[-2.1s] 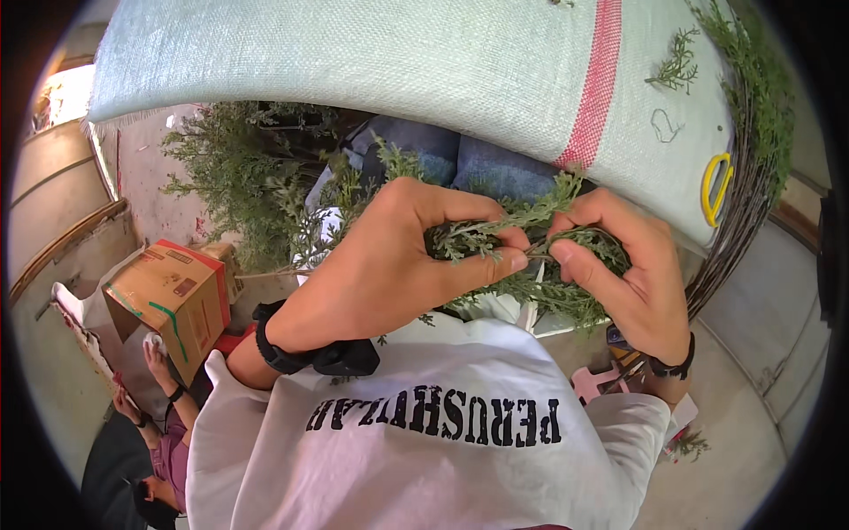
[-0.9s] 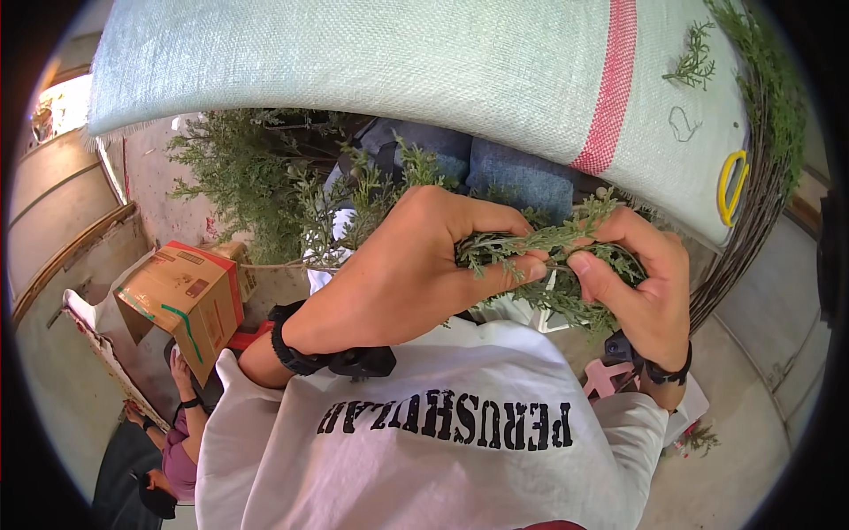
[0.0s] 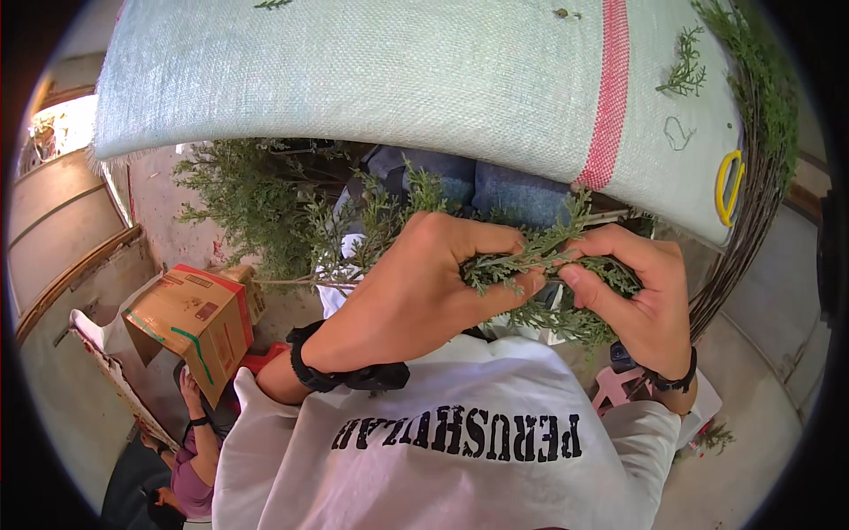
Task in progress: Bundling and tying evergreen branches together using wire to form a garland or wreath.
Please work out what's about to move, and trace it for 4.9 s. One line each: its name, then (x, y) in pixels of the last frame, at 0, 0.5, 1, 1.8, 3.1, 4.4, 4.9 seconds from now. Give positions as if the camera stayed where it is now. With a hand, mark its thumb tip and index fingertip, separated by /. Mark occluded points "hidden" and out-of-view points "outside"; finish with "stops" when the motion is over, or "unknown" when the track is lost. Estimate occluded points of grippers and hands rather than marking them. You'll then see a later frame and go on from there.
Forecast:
full leafy evergreen branch: (472, 269) (471, 269) (466, 266) (453, 257) (446, 272) (452, 277) (410, 263)
left hand: (527, 286)/(515, 274) (523, 289)/(512, 277) (519, 285)/(512, 274) (504, 274)/(499, 261) (496, 277)/(482, 268) (469, 287)/(489, 269) (470, 273)/(472, 262)
right hand: (571, 275)/(570, 258) (565, 279)/(564, 262) (556, 273)/(554, 262) (543, 261)/(537, 255) (532, 254)/(528, 246) (533, 268)/(532, 258) (520, 267)/(515, 246)

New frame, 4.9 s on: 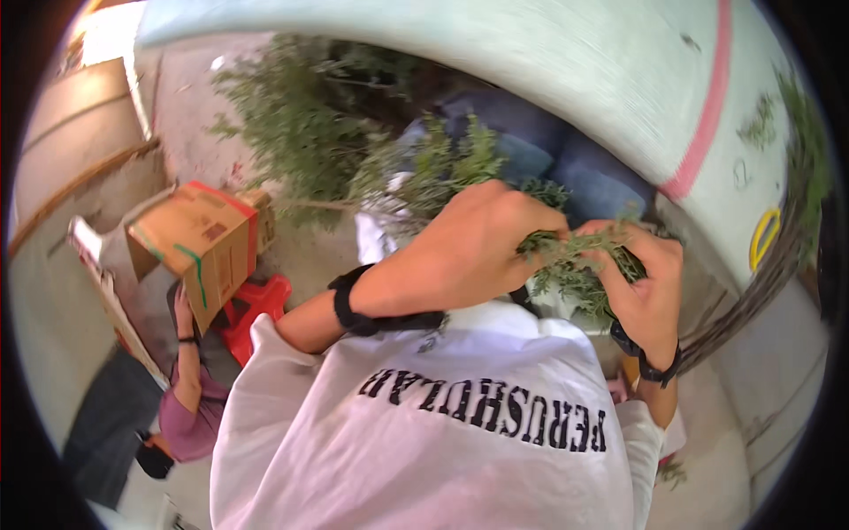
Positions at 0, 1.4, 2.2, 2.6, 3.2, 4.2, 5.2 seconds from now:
full leafy evergreen branch: (484, 219) (293, 121) hidden hidden hidden hidden hidden
long forked stem with black tag: hidden hidden hidden (774, 277) (799, 269) hidden (732, 34)
small thin evergreen sprig: (760, 123) (760, 123) (760, 123) (760, 123) (760, 123) (760, 123) (744, 62)
left hand: (543, 243)/(545, 233) (256, 144)/(257, 140) (248, 120)/(258, 139) (238, 126)/(235, 122) (690, 165)/(692, 149) unknown
right hand: (590, 250)/(591, 229) (621, 68)/(626, 32) (745, 321)/(747, 323) (747, 295)/(749, 295) (780, 304)/(781, 274) (763, 192)/(759, 188) (741, 73)/(736, 61)

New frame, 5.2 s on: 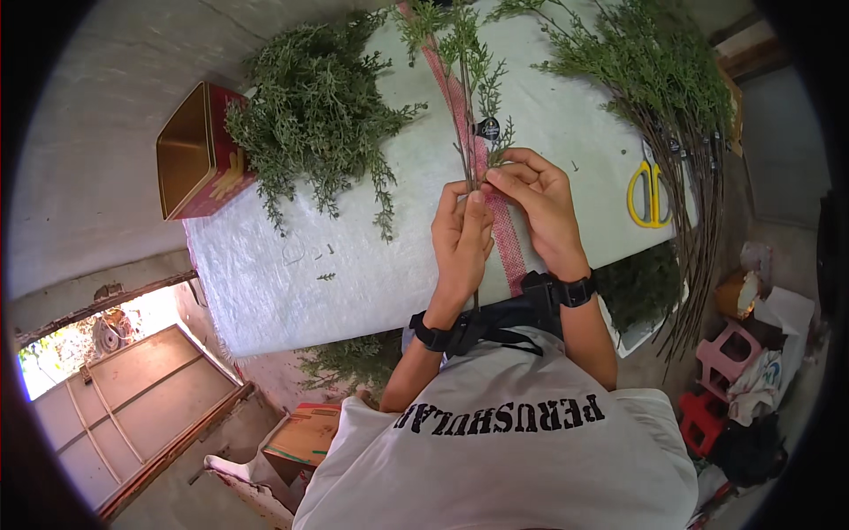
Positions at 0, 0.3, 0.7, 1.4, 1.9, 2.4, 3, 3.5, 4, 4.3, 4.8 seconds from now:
long forked stem with black tag: (472, 152) (474, 154) (478, 153) (480, 151) (481, 152) (475, 152) (479, 155) (481, 143) (434, 118) (414, 118) (411, 114)
small thin evergreen sprig: (501, 143) (502, 144) (506, 143) (507, 145) (504, 153) (499, 154) (509, 149) (501, 139) (459, 131) (435, 138) (433, 141)
left hand: (476, 194)/(485, 194) (479, 193)/(487, 195) (482, 193)/(489, 195) (483, 192)/(490, 193) (486, 192)/(490, 196) (482, 192)/(486, 197) (482, 194)/(492, 200) (486, 189)/(493, 196) (439, 157)/(453, 165) (416, 146)/(424, 145) (413, 150)/(421, 148)
right hand: (497, 174)/(496, 155) (498, 175)/(499, 157) (501, 173)/(503, 156) (499, 174)/(505, 158) (498, 176)/(503, 159) (492, 179)/(496, 160) (496, 179)/(492, 178) (493, 179)/(490, 177) (488, 65)/(473, 42) (480, 18)/outside (475, 18)/(468, 11)

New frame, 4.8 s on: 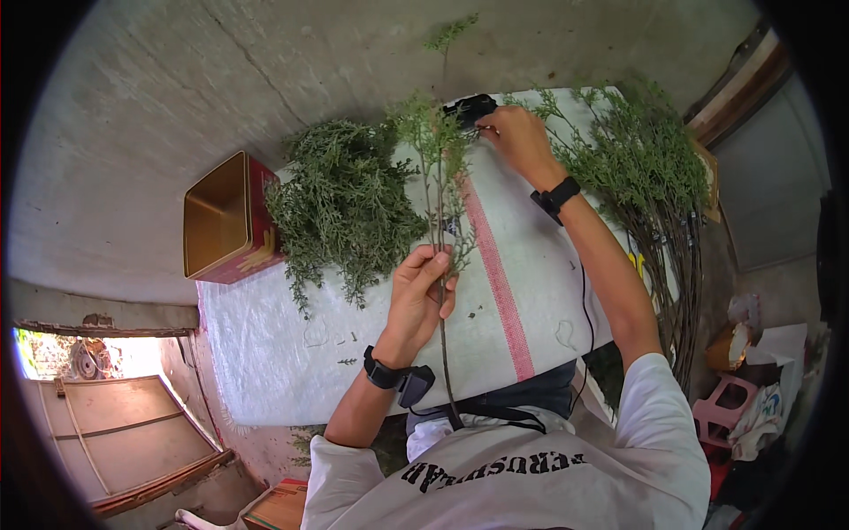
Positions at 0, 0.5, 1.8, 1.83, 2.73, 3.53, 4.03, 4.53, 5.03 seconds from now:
long forked stem with black tag: (439, 223) (438, 232) (460, 246) (460, 246) (465, 260) (483, 261) (451, 261) (461, 248) (460, 250)
small thin evergreen sprig: (460, 249) (472, 254) (486, 285) (487, 285) (497, 291) (490, 315) (480, 301) (475, 284) (476, 283)
short evergreen sprig: (470, 134) (477, 200) (480, 225) (480, 224) (486, 240) (472, 246) (462, 250) (452, 232) (449, 232)
dark green evergreen sprig: hidden hidden hidden hidden hidden (432, 162) (589, 146) (505, 222) (497, 225)
left hand: (439, 255)/(445, 253) (445, 254)/(444, 251) (454, 268)/(456, 276) (454, 268)/(457, 275) (473, 275)/(472, 273) (476, 292)/(488, 288) (475, 277)/(473, 278) (469, 261)/(470, 263) (471, 260)/(472, 260)
right hand: (490, 131)/(484, 123) (468, 220)/(455, 223) (480, 258)/(463, 244) (479, 258)/(463, 244) (482, 263)/(475, 251) (473, 142)/(458, 130) (564, 180)/(549, 167) (488, 242)/(481, 233) (488, 244)/(478, 237)

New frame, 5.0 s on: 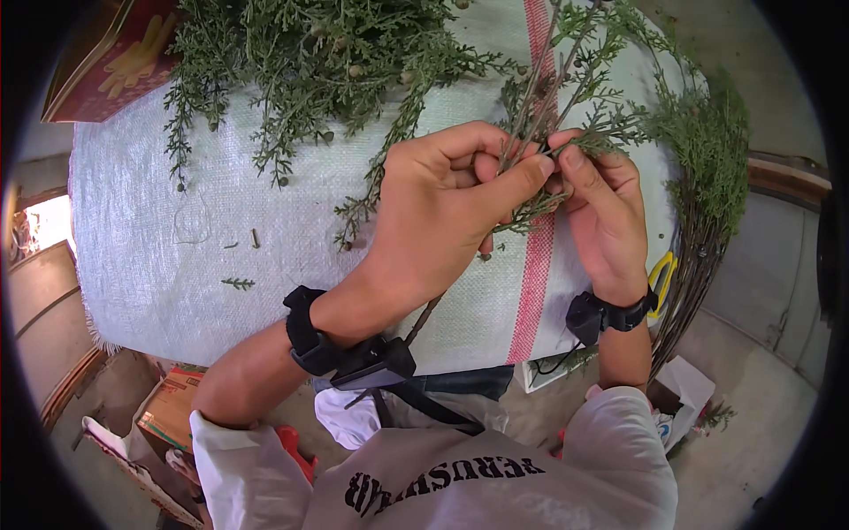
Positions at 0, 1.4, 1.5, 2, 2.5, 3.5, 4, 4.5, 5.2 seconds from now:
long forked stem with black tag: (524, 139) (526, 149) (525, 147) (532, 137) (532, 148) (535, 175) (541, 132) (538, 146) (538, 150)
small thin evergreen sprig: (531, 212) (540, 216) (538, 218) (537, 217) (543, 218) (562, 224) (540, 204) (545, 214) (551, 218)
dark green evergreen sprig: (604, 136) (608, 157) (608, 154) (612, 177) (633, 198) hidden hidden hidden hidden
evergreen sprig with berries: (369, 196) (369, 196) (369, 196) (369, 196) (369, 196) (386, 167) (692, 124) (628, 154) (625, 150)
left hand: (545, 169)/(535, 167) (548, 180)/(542, 174) (547, 181)/(543, 172) (544, 178)/(542, 166) (547, 186)/(543, 169) (562, 194)/(545, 205) (550, 164)/(546, 172) (552, 182)/(542, 176) (552, 176)/(546, 167)
right hand: (572, 156)/(555, 133) (568, 170)/(566, 141) (574, 169)/(574, 138) (568, 178)/(571, 151) (578, 184)/(584, 167) (497, 93)/(444, 77) (661, 98)/(637, 89) (586, 149)/(574, 140) (588, 156)/(575, 138)

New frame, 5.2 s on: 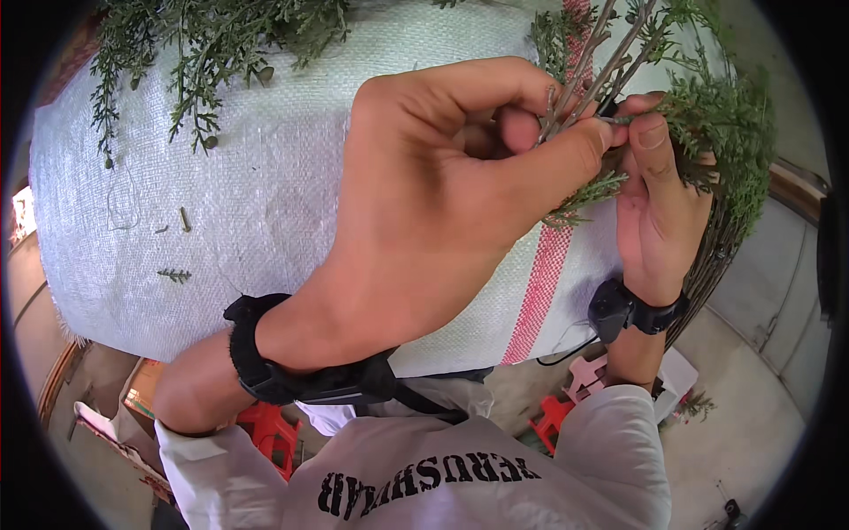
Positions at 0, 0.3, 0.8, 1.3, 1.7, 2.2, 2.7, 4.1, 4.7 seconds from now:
long forked stem with black tag: (573, 103) (574, 97) (574, 109) (583, 111) (581, 79) (597, 95) (585, 129) (585, 142) (577, 139)
small thin evergreen sprig: (584, 199) (588, 197) (587, 203) (585, 211) (585, 193) (584, 235) (564, 262) (561, 250) (541, 250)
evergreen sprig with berries: (696, 126) (701, 125) (694, 136) (695, 165) hidden hidden hidden hidden hidden
bushy evergreen sprig: hidden hidden hidden hidden hidden hidden outside (715, 146) (721, 128)
left hand: (592, 141)/(580, 127) (597, 137)/(586, 127) (590, 149)/(576, 139) (596, 160)/(584, 156) (578, 129)/(570, 146) (597, 118)/(574, 198) (615, 180)/(594, 198) (610, 211)/(597, 189) (601, 197)/(585, 181)
right hand: (639, 122)/(617, 96) (639, 122)/(615, 95) (631, 124)/(613, 109) (608, 142)/(613, 118) unknown

